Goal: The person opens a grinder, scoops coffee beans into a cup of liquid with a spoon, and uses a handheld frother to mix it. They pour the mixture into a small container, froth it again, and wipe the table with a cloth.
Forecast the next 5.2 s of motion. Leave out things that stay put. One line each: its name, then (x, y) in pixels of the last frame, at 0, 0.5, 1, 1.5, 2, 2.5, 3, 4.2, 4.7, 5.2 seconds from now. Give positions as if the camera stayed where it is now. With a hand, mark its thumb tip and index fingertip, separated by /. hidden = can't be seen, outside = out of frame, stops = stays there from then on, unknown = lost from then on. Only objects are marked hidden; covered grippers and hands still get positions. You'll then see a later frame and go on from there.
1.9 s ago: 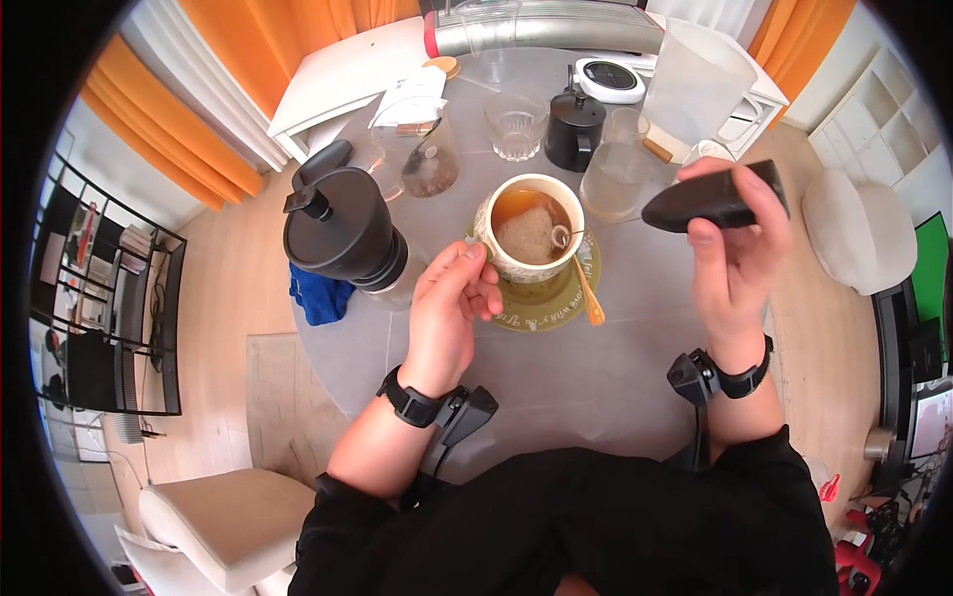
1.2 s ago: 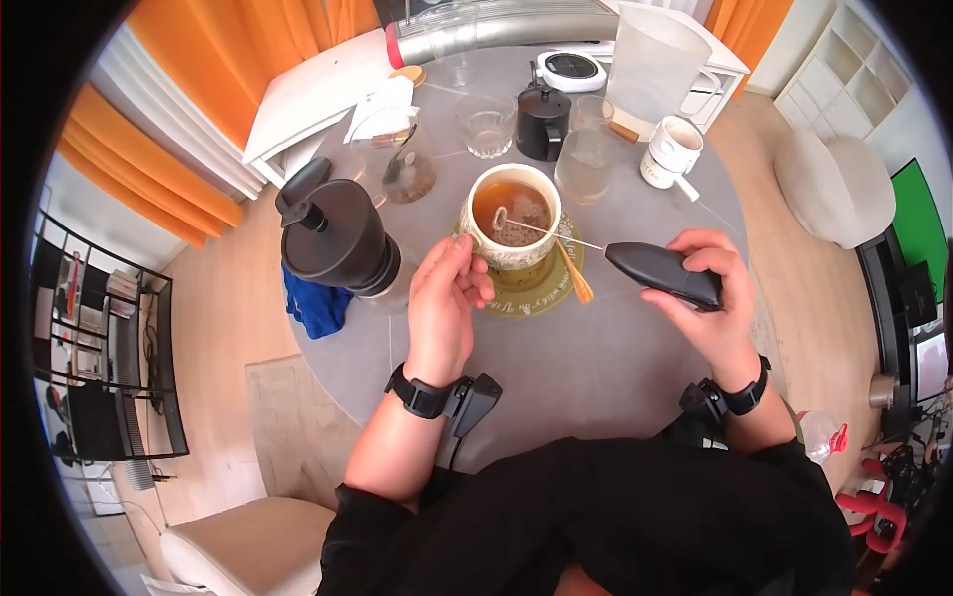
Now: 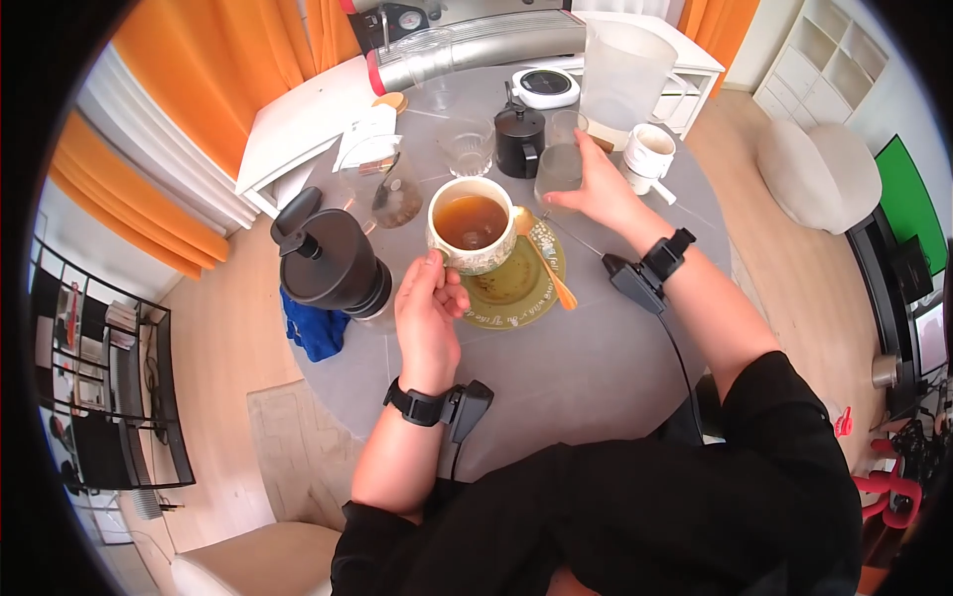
patterned ceramic mug with green handle: (472, 225) (474, 224) (492, 223) (499, 220) (536, 209) (666, 224) (723, 220) (722, 230) (731, 250) (555, 236)
frosted drinking glass: (560, 179) (633, 234) (627, 301) (619, 298) stops
white coffee filter cup: (649, 150) (649, 150) (649, 150) (649, 150) (639, 255) (632, 269) (634, 267) (638, 270) (634, 269) (631, 268)
left hand: (426, 253)/(444, 264) (427, 252)/(445, 268) (427, 251)/(450, 262) (428, 251)/(455, 262) (430, 251)/(453, 272) (502, 268)/(524, 299) (597, 273)/(595, 289) (639, 319)/(633, 302) (633, 328)/(639, 305) (444, 278)/(467, 294)
right hand: (550, 191)/(578, 135) (631, 262)/(643, 175) (621, 335)/(628, 254) (647, 168)/(681, 129) (640, 291)/(649, 206) (633, 304)/(641, 234) (634, 304)/(645, 234) (633, 306)/(643, 233) (635, 305)/(646, 231) (662, 302)/(672, 230)

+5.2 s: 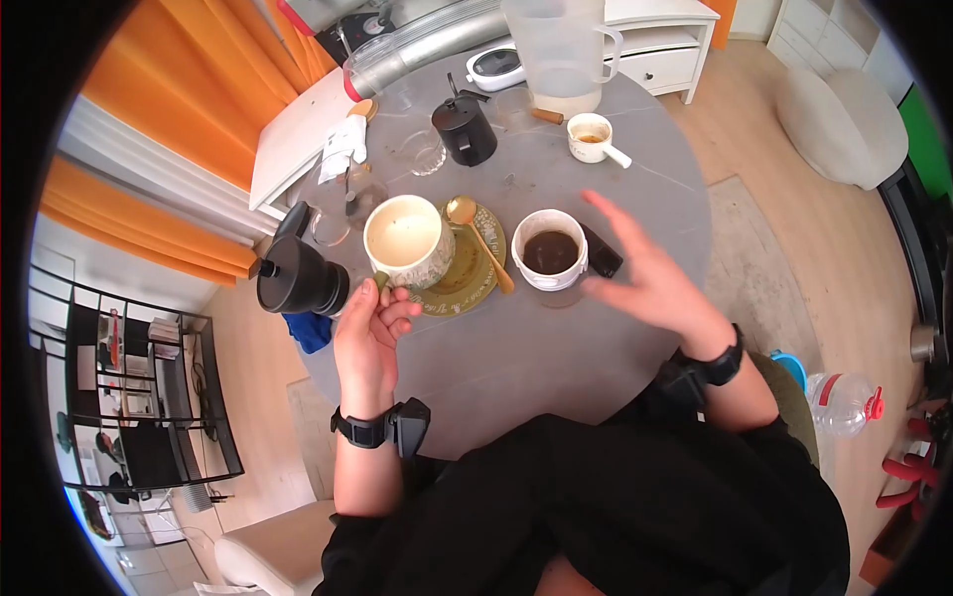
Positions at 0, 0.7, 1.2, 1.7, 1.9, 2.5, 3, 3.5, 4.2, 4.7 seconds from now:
black handheld milk frother: (599, 252) (619, 216) (720, 173) (539, 188) (533, 189) (547, 158) (543, 167) (535, 174) (528, 178) (524, 180)
patterned ceramic mug with green handle: (408, 241) (428, 256) (432, 250) stops
left hand: (361, 282)/(385, 293) (392, 288)/(412, 302) (412, 294)/(397, 289) (559, 299)/(529, 212) (556, 295)/(533, 214) (558, 298)/(547, 212) stops
right hand: (586, 283)/(590, 202) (636, 241)/(640, 205) (759, 195)/(767, 125) (554, 225)/(529, 134) (541, 238)/(509, 153) (556, 223)/(545, 131) (553, 234)/(545, 142) (549, 240)/(536, 151) (549, 249)/(535, 156) (548, 253)/(531, 160)

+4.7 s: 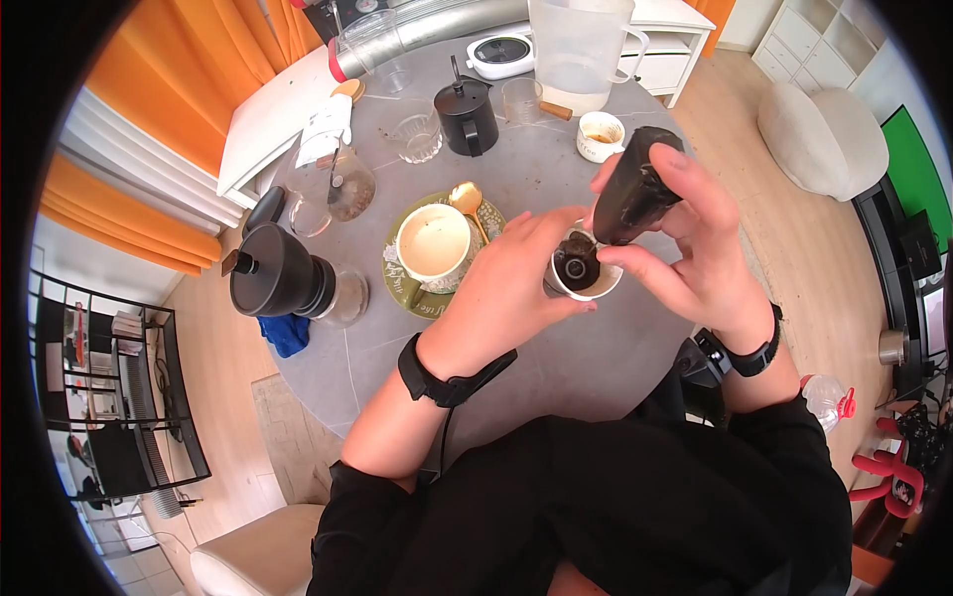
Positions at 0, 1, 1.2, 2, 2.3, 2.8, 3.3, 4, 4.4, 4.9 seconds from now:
black handheld milk frother: (636, 186) (768, 217) (754, 224) (648, 228) (625, 255) stops
white coffee filter cup: (582, 261) (580, 254) (579, 254) (575, 253) (575, 253) (586, 233) (582, 243) (626, 88) (604, 114) (597, 115)
left hand: (588, 303)/(586, 220) (588, 302)/(575, 213) (587, 299)/(571, 212) (485, 270)/(486, 242) (346, 290)/(381, 281) (354, 297)/(387, 289) (380, 300)/(391, 288) (398, 298)/(406, 285) (411, 297)/(422, 296) (392, 293)/(411, 298)
right hand: (604, 262)/(629, 163) (748, 233)/(821, 184) (750, 233)/(805, 193) (641, 234)/(672, 223) (618, 263)/(642, 188) (571, 280)/(581, 181) (566, 294)/(575, 197) (604, 115)/(631, 48) (588, 129)/(617, 79) (551, 314)/(571, 220)

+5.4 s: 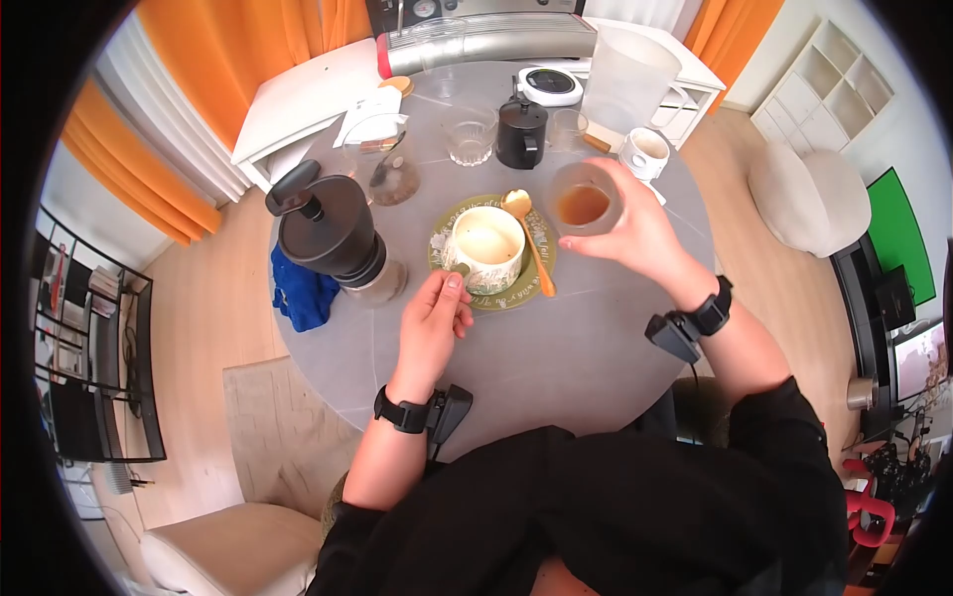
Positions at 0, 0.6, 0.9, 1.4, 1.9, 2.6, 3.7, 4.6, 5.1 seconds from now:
black handheld milk frother: hidden hidden hidden hidden hidden (655, 258) (523, 187) (536, 126) (556, 132)
patterned ceramic mug with green handle: (485, 249) (482, 250) (482, 252) (487, 250) (501, 256) (502, 263) (491, 255) (494, 256) (500, 260)
frosted drinking glass: (582, 201) (509, 204) (496, 199) (514, 178) (598, 221) (591, 218) stops
left hand: (453, 277)/(466, 293) (457, 279)/(471, 298) (457, 274)/(468, 300) (451, 271)/(457, 302) (457, 283)/(471, 305) (450, 283)/(465, 308) (435, 279)/(455, 303) (433, 280)/(441, 318) (438, 282)/(444, 321)
right hand: (569, 240)/(582, 166) (539, 217)/(508, 178) (518, 202)/(482, 186) (528, 205)/(517, 144) (583, 239)/(604, 193) (664, 285)/(674, 252) (531, 229)/(524, 120) (500, 168)/(498, 75) (488, 181)/(476, 90)

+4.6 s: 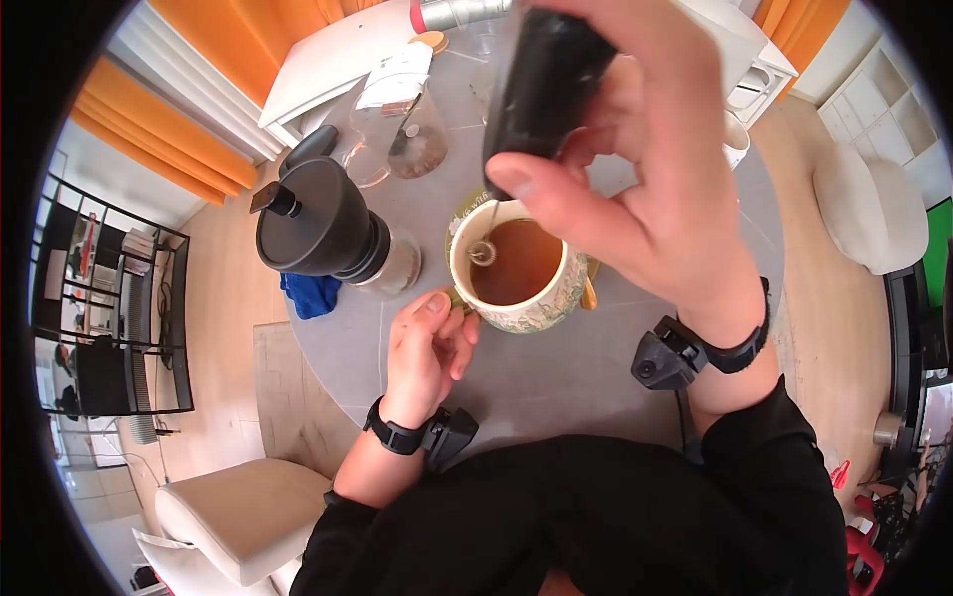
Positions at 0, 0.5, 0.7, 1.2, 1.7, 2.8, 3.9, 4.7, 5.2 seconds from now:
black handheld milk frother: (542, 89) (571, 89) (483, 132) (515, 130) (524, 137) (530, 129) (536, 131) (540, 122) (550, 116)
patterned ceramic mug with green handle: (518, 264) (525, 269) (518, 270) (502, 258) (498, 255) (498, 254) (489, 255) stops
left hand: (435, 291)/(446, 336) (442, 294)/(450, 339) (441, 300)/(457, 339) (425, 303)/(467, 308) (428, 301)/(457, 325) (435, 304)/(454, 323) (428, 303)/(452, 313) stops
right hand: (502, 165)/outside (484, 185)/(432, 25) (479, 206)/(384, 75) (495, 206)/(421, 106) (513, 221)/(442, 150) (522, 230)/(463, 191) (520, 224)/(479, 181) (536, 204)/(499, 160) (528, 209)/(491, 150)

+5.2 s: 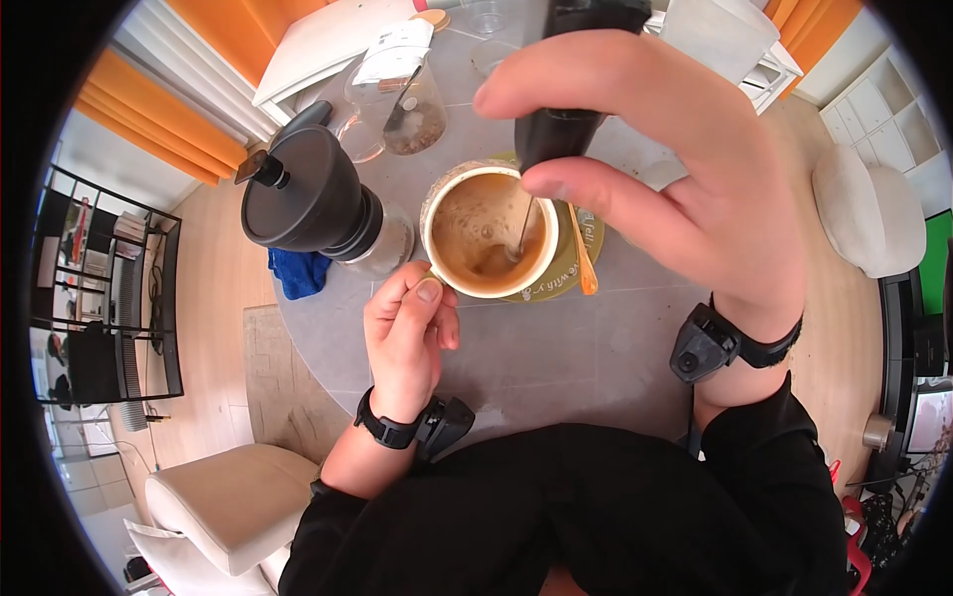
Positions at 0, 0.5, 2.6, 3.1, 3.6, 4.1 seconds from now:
black handheld milk frother: (573, 72) (577, 70) (558, 83) (557, 84) (555, 91) (555, 93)
right hand: (542, 173)/(506, 102) (531, 177)/(502, 105) (524, 182)/(494, 121) (549, 169)/(511, 121) (519, 187)/(492, 124) (549, 182)/(507, 125)

